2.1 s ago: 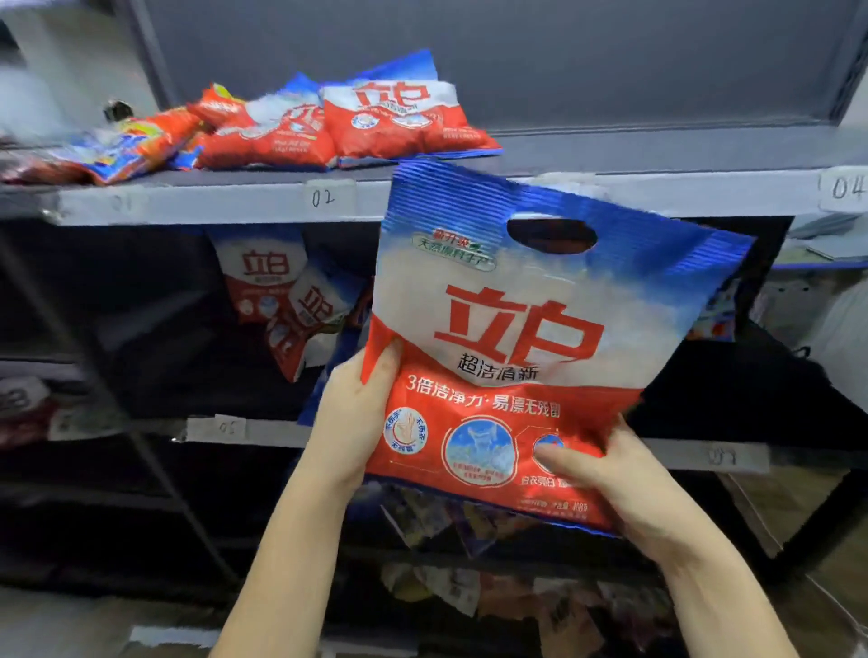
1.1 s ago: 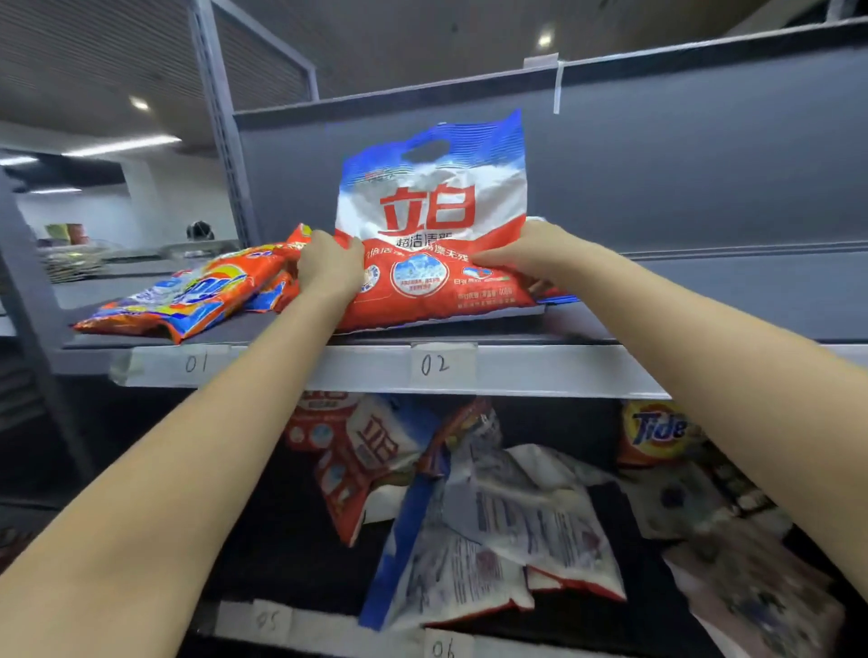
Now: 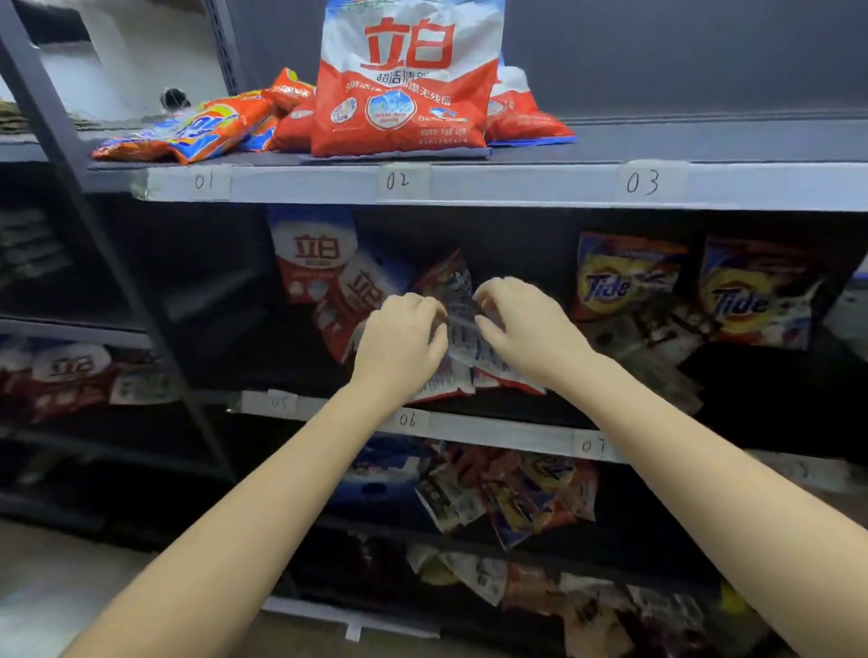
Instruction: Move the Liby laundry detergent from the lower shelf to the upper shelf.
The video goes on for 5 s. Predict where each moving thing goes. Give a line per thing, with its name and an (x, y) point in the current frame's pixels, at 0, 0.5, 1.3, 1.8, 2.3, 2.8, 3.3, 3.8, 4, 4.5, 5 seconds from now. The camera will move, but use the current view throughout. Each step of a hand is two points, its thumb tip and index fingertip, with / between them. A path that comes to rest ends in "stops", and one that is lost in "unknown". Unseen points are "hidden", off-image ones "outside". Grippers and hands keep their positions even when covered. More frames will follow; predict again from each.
red, white and blue Liby detergent bag: (468, 336) (468, 336) (496, 294) (578, 333) (457, 103) outside (414, 70) (402, 64) stops
left hand: (440, 321)/(438, 311) (432, 378)/(426, 361) (447, 351)/(448, 353) (490, 317)/(506, 332) (323, 108)/(355, 137) outside (359, 80)/(357, 84) (340, 77)/(336, 92) (328, 46)/(326, 67) (393, 212)/(401, 210) (377, 380)/(375, 373)
right hand: (475, 310)/(474, 290) (497, 380)/(498, 350) (548, 322)/(540, 327) (659, 363)/(634, 357) (569, 155)/(529, 179) outside/(419, 4) (469, 65)/(473, 78) (473, 54)/(476, 71) (475, 28)/(479, 43) (474, 189)/(481, 185) (452, 398)/(453, 384)

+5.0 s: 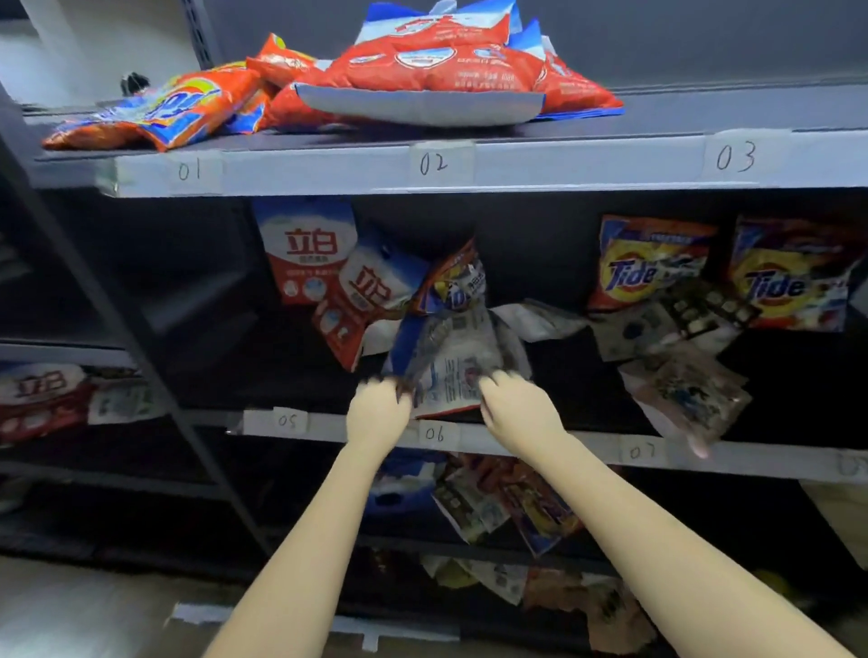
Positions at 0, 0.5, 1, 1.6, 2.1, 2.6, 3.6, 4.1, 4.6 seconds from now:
red, white and blue Liby detergent bag: (448, 360) (440, 362) (485, 316) (564, 375) (669, 120) (551, 69) (578, 61) stops
red, white and blue Liby detergent bag: (515, 362) (515, 362) (515, 362) (515, 362) (515, 362) (515, 362) (515, 362) (515, 362) (456, 355)
left hand: (401, 391)/(396, 383) (397, 359)/(390, 379) (481, 272)/(487, 298) (480, 353)/(494, 364) (554, 112)/(555, 120) (508, 14)/outside (555, 169)/(523, 181) (444, 376)/(432, 382) (427, 372)/(426, 375)
right hand: (489, 409)/(489, 394) (473, 425)/(461, 385) (499, 377)/(517, 370) (605, 419)/(612, 396) (793, 166)/(735, 168) (615, 75)/(642, 99) (644, 147)/(628, 137) (540, 401)/(534, 387) (517, 422)/(493, 378)

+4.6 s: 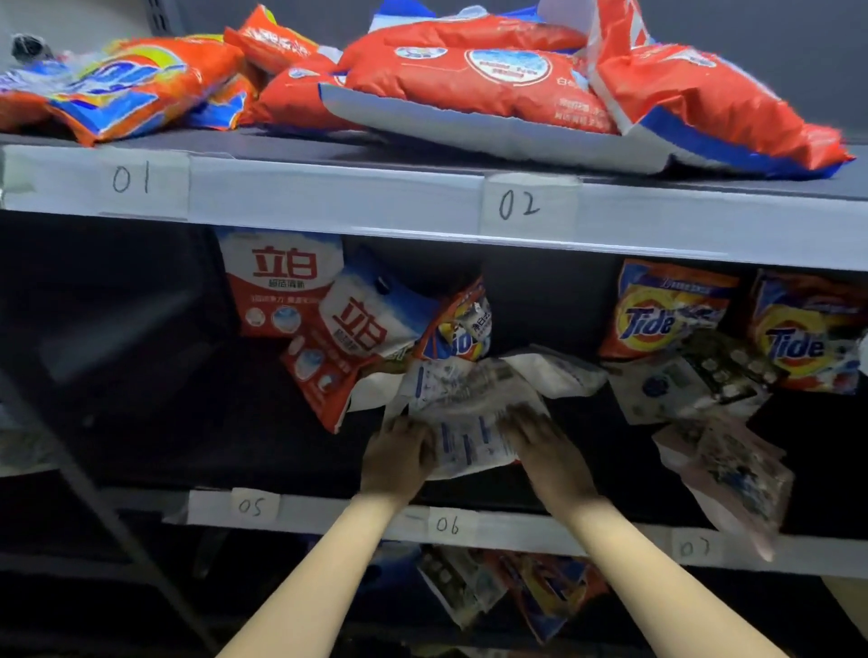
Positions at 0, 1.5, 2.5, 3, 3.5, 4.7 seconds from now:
red, white and blue Liby detergent bag: (464, 414) (633, 520) outside (613, 44) (622, 38) (622, 38)
left hand: (435, 440)/(429, 439) (557, 442)/(556, 446) outside outside/(502, 8) outside (397, 475)/(396, 463)
right hand: (541, 502)/(511, 445) (703, 607)/(685, 589) outside (697, 59)/(710, 86) (686, 17)/(699, 52) (453, 466)/(456, 460)

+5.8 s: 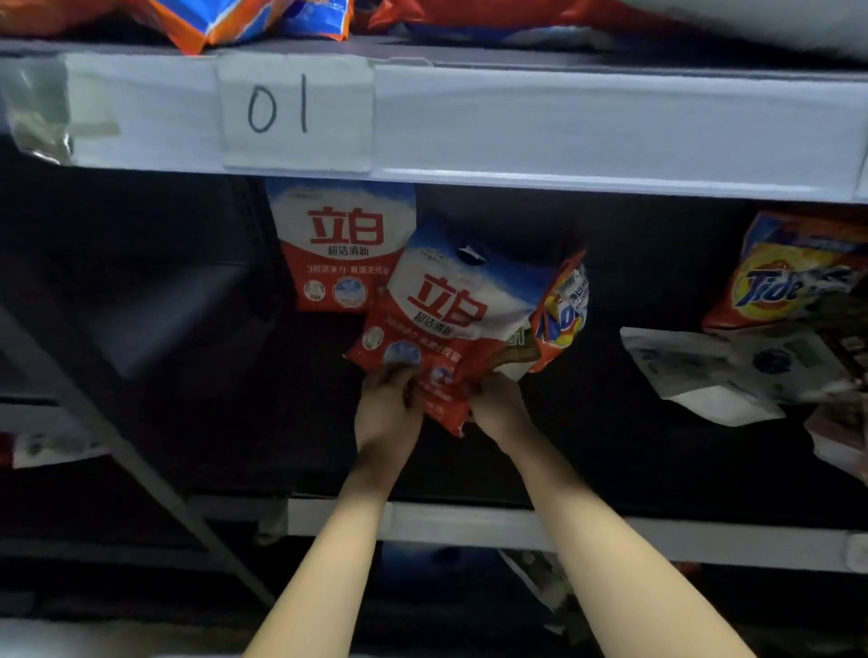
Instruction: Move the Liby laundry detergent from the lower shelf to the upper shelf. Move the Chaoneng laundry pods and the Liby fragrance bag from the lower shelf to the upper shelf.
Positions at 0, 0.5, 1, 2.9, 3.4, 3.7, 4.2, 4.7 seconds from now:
red, white and blue Liby detergent bag: (445, 323) (476, 372) (577, 396) outside outside stops
left hand: (417, 379)/(423, 360) (422, 349)/(426, 362) (481, 368)/(490, 369) unknown
right hand: (452, 378)/(449, 390) (528, 428)/(534, 447) (595, 500)/(606, 460) outside outside unknown

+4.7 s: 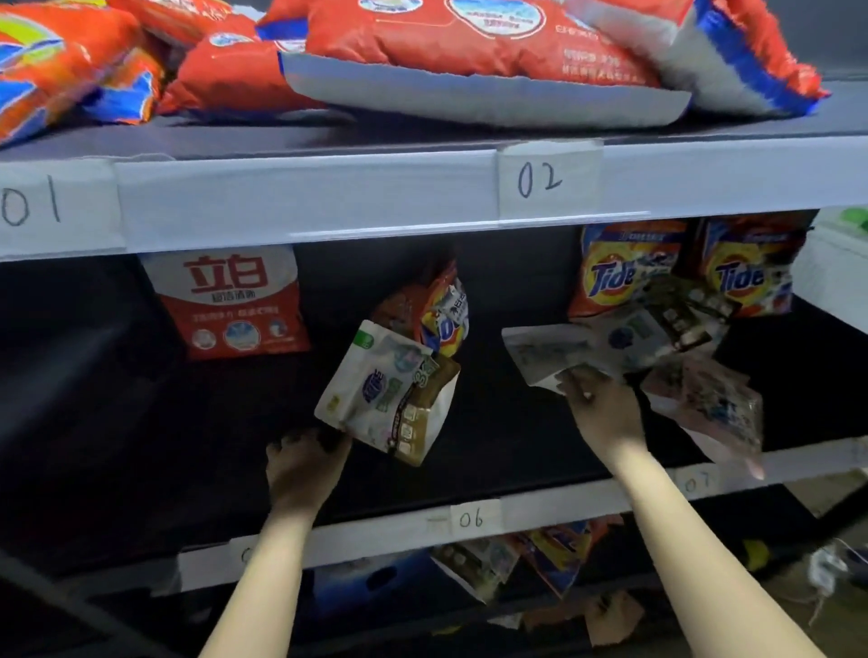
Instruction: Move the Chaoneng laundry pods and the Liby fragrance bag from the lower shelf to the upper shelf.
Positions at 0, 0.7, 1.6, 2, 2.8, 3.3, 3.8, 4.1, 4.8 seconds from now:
white and gold Chaoneng laundry pod pouch: (388, 391) (429, 399) (467, 375) (711, 399) (688, 137) (678, 19) (695, 57) stops
white Chaoneng laundry pod pouch: (553, 355) (528, 382) (608, 388) outside outside (785, 24) (777, 75) stops
left hand: (344, 421)/(325, 436) (396, 382)/(391, 370) (468, 404)/(468, 385) (708, 432)/(722, 422) unknown
right hand: (568, 375)/(562, 377) (557, 378)/(561, 376) (633, 410)/(638, 393) outside outside outside (865, 13)/outside outside (861, 405)/(835, 404)

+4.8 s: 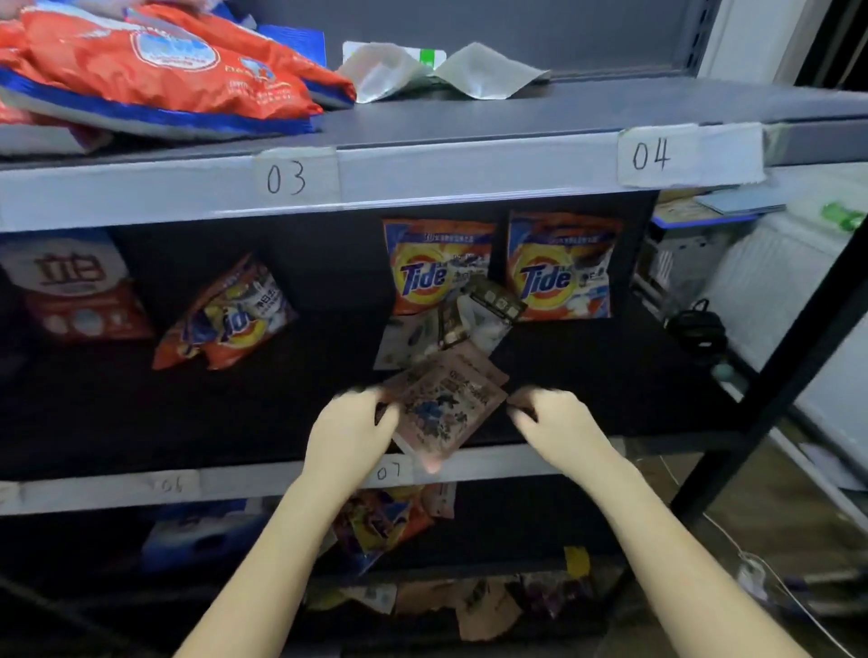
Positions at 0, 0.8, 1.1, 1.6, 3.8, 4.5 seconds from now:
pink floral Liby fragrance bags: (443, 403) (446, 413) (447, 406) (471, 414) (630, 62) (642, 35)
left hand: (392, 401)/(395, 394) (442, 382)/(438, 375) (439, 374)/(439, 357) (444, 378)/(459, 369) (575, 36)/(574, 40) (560, 49)/(545, 73)
right hand: (511, 406)/(511, 406) (471, 401)/(504, 400) (475, 399)/(499, 389) (476, 430)/(473, 419) (681, 39)/(687, 43) (681, 68)/(653, 68)

